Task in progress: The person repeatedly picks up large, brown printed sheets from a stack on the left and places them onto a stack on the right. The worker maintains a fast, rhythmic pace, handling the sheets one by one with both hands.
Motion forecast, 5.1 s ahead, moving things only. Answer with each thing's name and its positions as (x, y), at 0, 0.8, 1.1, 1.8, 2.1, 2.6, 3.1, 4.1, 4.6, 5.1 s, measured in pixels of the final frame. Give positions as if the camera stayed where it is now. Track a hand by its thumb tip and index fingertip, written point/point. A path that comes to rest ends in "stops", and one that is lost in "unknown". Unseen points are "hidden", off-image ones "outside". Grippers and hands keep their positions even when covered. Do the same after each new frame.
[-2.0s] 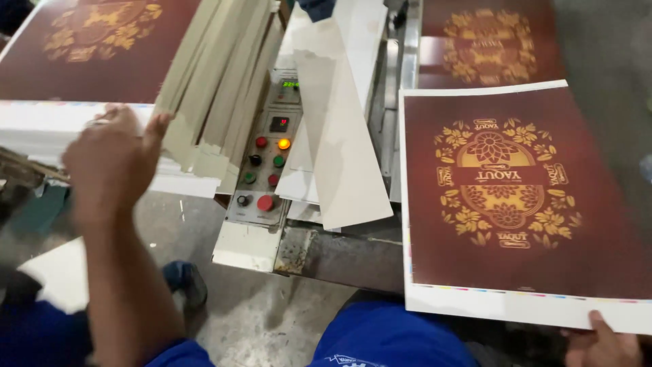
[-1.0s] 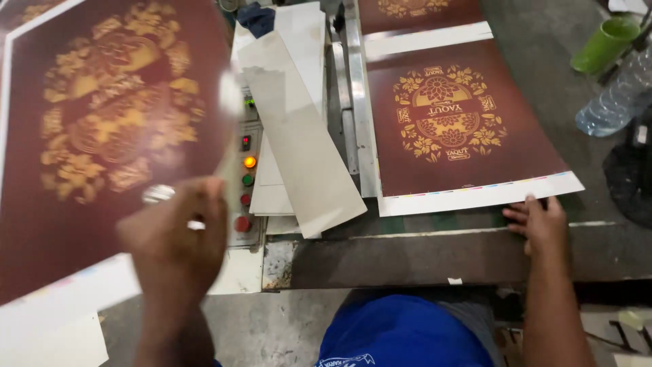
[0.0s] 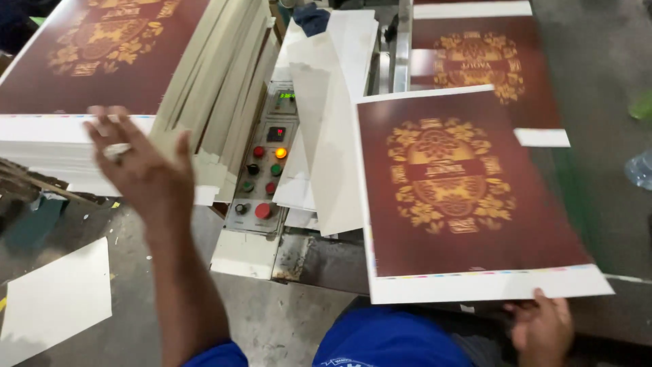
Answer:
brown sheet with gold print: (448, 173) (491, 166) (479, 137) (428, 85) (428, 85) (428, 85) (428, 85) hidden hidden hidden
brown sheet with gold print: (107, 31) (109, 44) (110, 49) (353, 119) (426, 157) (484, 177) (483, 161) (458, 41) stops
brown sheet with gold print: hidden (200, 62) (200, 62) (200, 62) (200, 62) (15, 104) (233, 33) (347, 113) (450, 169) (496, 181)
brown sheet with gold print: hidden hidden hidden hidden hidden hidden hidden (75, 67) (75, 67) (88, 65)
right hand: (539, 292)/(540, 280) (564, 286)/(567, 276) (552, 244)/(559, 239) (433, 246)/(427, 236) (513, 251)/(513, 242) (560, 255)/(561, 242) (560, 270)/(566, 260) (447, 246)/(447, 252) (552, 283)/(554, 266) (596, 308)/(599, 294)

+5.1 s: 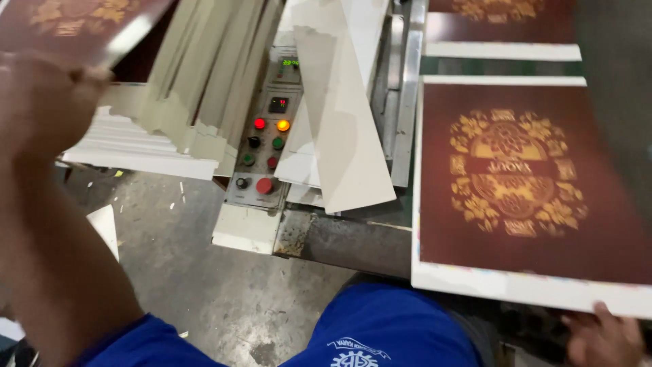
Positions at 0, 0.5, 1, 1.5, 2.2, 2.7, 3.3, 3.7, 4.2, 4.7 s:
brown sheet with gold print: (514, 171) (503, 107) (565, 39) (565, 39) (565, 39) (565, 39) (565, 39) hidden hidden hidden
brown sheet with gold print: (76, 15) (138, 15) (284, 68) (434, 131) (532, 159) (561, 73) stops
brown sheet with gold print: hidden hidden outside outside (106, 5) outside (316, 95) (448, 128) (524, 177) (501, 117)
brown sheet with gold print: hidden hidden hidden hidden hidden outside outside outside outside (196, 11)
left hand: (103, 76)/(95, 90) (189, 107)/(179, 131) (436, 210)/(418, 222) (273, 126)/(266, 102) (118, 98)/(107, 123) (91, 63)/(86, 96) (442, 213)/(423, 223) (257, 137)/(239, 118) (137, 117)/(109, 118) unknown
right hand: (599, 307)/(605, 293) (564, 196)/(561, 189) (424, 235)/(423, 210) (505, 248)/(509, 240) (589, 292)/(598, 282) (564, 204)/(573, 198) (381, 256)/(381, 228) (504, 245)/(510, 236) (596, 304)/(602, 298) (559, 222)/(561, 216)

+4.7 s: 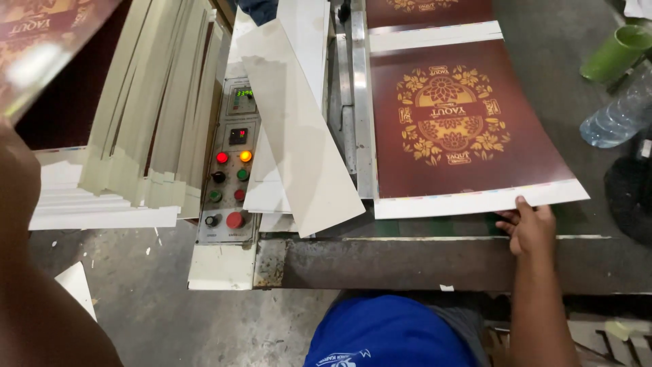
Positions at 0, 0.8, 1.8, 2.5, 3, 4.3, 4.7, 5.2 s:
brown sheet with gold print: (448, 114) (424, 45) (424, 45) hidden hidden hidden hidden hidden
brown sheet with gold print: (116, 61) (273, 109) (461, 148) (415, 47) (415, 47) (415, 47) hidden hidden
brown sheet with gold print: (66, 102) (66, 102) (11, 62) (168, 109) (318, 121) (444, 112) (452, 54) (452, 54)
brown sheet with gold print: hidden hidden (5, 85) (5, 85) (5, 85) (6, 59) (24, 90) (314, 82)
right hand: (521, 201)/(522, 195) (394, 225)/(392, 210) (547, 250)/(555, 238) (415, 224)/(412, 206) (430, 225)/(429, 217) (511, 184)/(514, 176) (484, 195)/(488, 181) (381, 219)/(376, 207)

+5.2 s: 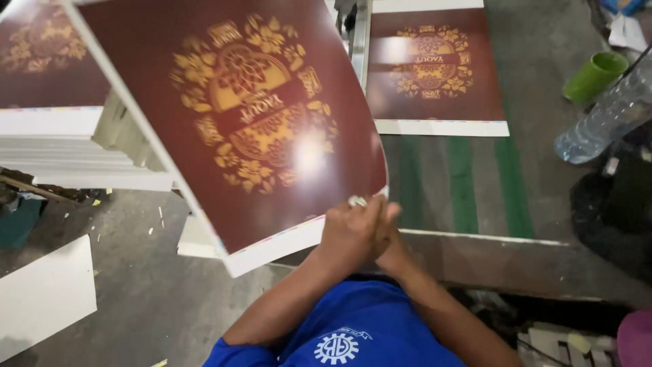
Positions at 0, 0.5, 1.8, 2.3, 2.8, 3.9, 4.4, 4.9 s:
brown sheet with gold print: (260, 107) (378, 63) outside outside outside outside hidden hidden
brown sheet with gold print: (41, 43) (41, 43) outside (273, 49) (422, 87) outside stops
brown sheet with gold print: hidden hidden outside outside outside outside outside (371, 88)
left hand: (393, 210)/(380, 205) (167, 128)/(142, 107) (75, 90)/(73, 104) (388, 158)/(371, 156) (159, 89)/(99, 76) (70, 75)/(52, 80) (308, 109)/(306, 116) (195, 112)/(170, 98)
right hand: (363, 228)/(360, 216) (450, 208)/(452, 202) (466, 178)/(469, 173) (367, 192)/(364, 182) (497, 214)/(504, 206) (480, 164)/(487, 161) (355, 195)/(349, 170) (442, 191)/(441, 187)

